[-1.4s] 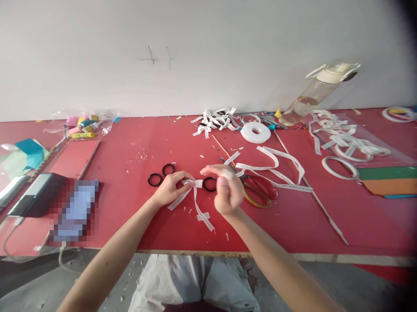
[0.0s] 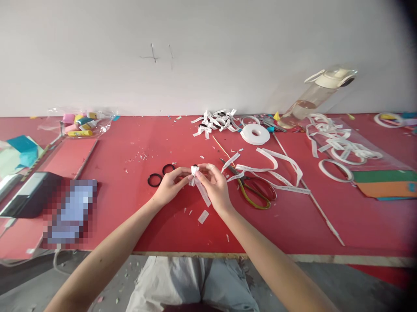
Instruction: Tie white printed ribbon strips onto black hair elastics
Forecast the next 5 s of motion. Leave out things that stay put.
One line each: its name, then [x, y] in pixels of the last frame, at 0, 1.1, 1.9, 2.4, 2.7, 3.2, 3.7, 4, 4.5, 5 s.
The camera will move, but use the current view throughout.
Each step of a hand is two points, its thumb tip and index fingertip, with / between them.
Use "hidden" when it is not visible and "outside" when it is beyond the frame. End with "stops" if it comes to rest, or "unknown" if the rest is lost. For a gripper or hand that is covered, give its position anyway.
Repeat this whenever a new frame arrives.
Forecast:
right hand: [197, 172]/[197, 170] [196, 173]/[198, 172] [198, 171]/[198, 173] [191, 179]/[194, 170] [192, 178]/[192, 170] [191, 181]/[193, 171] [192, 179]/[195, 170] stops

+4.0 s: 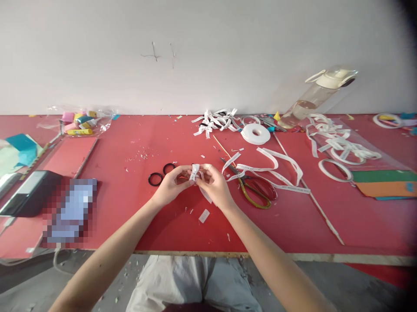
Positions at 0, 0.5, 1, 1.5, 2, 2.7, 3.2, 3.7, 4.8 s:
white printed ribbon bow on black hair elastic: [195, 172] [193, 171] [193, 171] [193, 172] [202, 179] [196, 181] stops
left hand: [195, 180]/[197, 170] [193, 179]/[192, 167] [193, 178]/[191, 168] [194, 180]/[193, 171] [205, 188]/[201, 179] [195, 176]/[193, 178] [194, 175]/[192, 179] [193, 175]/[191, 180] [195, 177]/[195, 179]
right hand: [193, 177]/[195, 169] [195, 173]/[195, 169] [193, 175]/[193, 169] [195, 175]/[195, 167] [206, 171]/[203, 174] [201, 173]/[198, 176] [198, 176]/[198, 177] [199, 175]/[198, 176] [202, 175]/[200, 176]

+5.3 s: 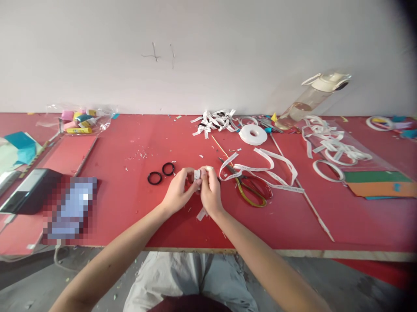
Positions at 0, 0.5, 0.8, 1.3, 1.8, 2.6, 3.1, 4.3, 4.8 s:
white printed ribbon bow on black hair elastic: [197, 176] [191, 174] [194, 173] [195, 171] [196, 171] [197, 172] [197, 171] [197, 167] [195, 166]
left hand: [198, 179]/[195, 177] [190, 176]/[190, 172] [191, 176]/[189, 173] [192, 175]/[192, 173] [193, 175]/[195, 173] [193, 174]/[196, 174] stops
right hand: [202, 170]/[198, 175] [194, 176]/[194, 176] [195, 176]/[192, 178] [193, 175]/[192, 178] [194, 175]/[191, 179] [196, 173]/[199, 186] [196, 174]/[194, 176] [198, 172]/[201, 170] [194, 173]/[195, 174]

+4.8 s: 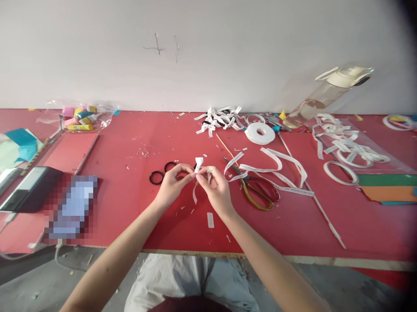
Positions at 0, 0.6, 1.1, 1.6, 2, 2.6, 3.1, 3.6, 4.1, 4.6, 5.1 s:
white printed ribbon bow on black hair elastic: [198, 166] [196, 167] [198, 167] [197, 168] [197, 170] [195, 174] [205, 174] [205, 173] [203, 180] stops
left hand: [195, 172]/[194, 175] [195, 172]/[192, 173] [194, 174]/[192, 170] [196, 174]/[193, 171] [195, 176]/[194, 171] [192, 168]/[192, 175] [201, 174]/[202, 178] [205, 171]/[203, 177] [202, 175]/[202, 181] stops
right hand: [198, 175]/[199, 175] [196, 175]/[198, 177] [195, 175]/[198, 179] [197, 174]/[201, 176] [197, 174]/[200, 171] [189, 183]/[192, 175] [205, 176]/[204, 176] [208, 174]/[205, 177] [210, 176]/[205, 182] [209, 174]/[204, 179] [208, 174]/[205, 176]

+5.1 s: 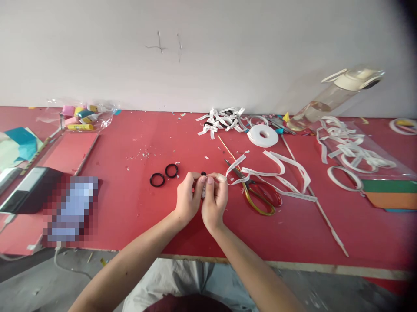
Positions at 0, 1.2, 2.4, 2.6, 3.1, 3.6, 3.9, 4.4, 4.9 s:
white printed ribbon bow on black hair elastic: [203, 184] [203, 183] [207, 177] [208, 178] [204, 184] [216, 180] [216, 180] [207, 178] [203, 177]
left hand: [203, 178]/[201, 184] [203, 176]/[201, 183] [207, 176]/[204, 179] [209, 178]/[205, 180] [205, 174]/[201, 180] [213, 180]/[203, 196] [218, 188]/[209, 197] [207, 177]/[204, 183] [200, 175]/[198, 180]
right hand: [210, 178]/[207, 179] [211, 176]/[206, 182] [213, 175]/[210, 180] [215, 175]/[210, 180] [213, 174]/[208, 180] [227, 174]/[218, 177] [225, 174]/[218, 177] [214, 175]/[210, 178] [206, 177]/[203, 178]

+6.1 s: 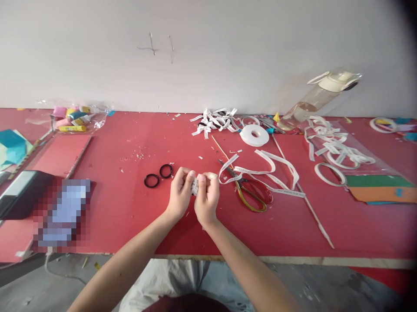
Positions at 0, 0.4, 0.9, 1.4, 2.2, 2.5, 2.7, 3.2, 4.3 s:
white printed ribbon bow on black hair elastic: [195, 185] [194, 184] [190, 179] [194, 178] [187, 177] [186, 177] [189, 179] [200, 188] [193, 186]
left hand: [193, 171]/[192, 181] [192, 171]/[191, 179] [187, 165]/[186, 174] [195, 174]/[193, 179] [183, 162]/[182, 173] [180, 161]/[179, 173] [185, 165]/[184, 176] [198, 178]/[196, 186] [193, 170]/[192, 180]
right hand: [202, 176]/[199, 179] [199, 174]/[195, 177] [187, 177]/[187, 173] [201, 175]/[194, 179] [217, 167]/[212, 173] [243, 168]/[235, 173] [223, 170]/[216, 172] [211, 177]/[199, 182] [199, 174]/[197, 179]

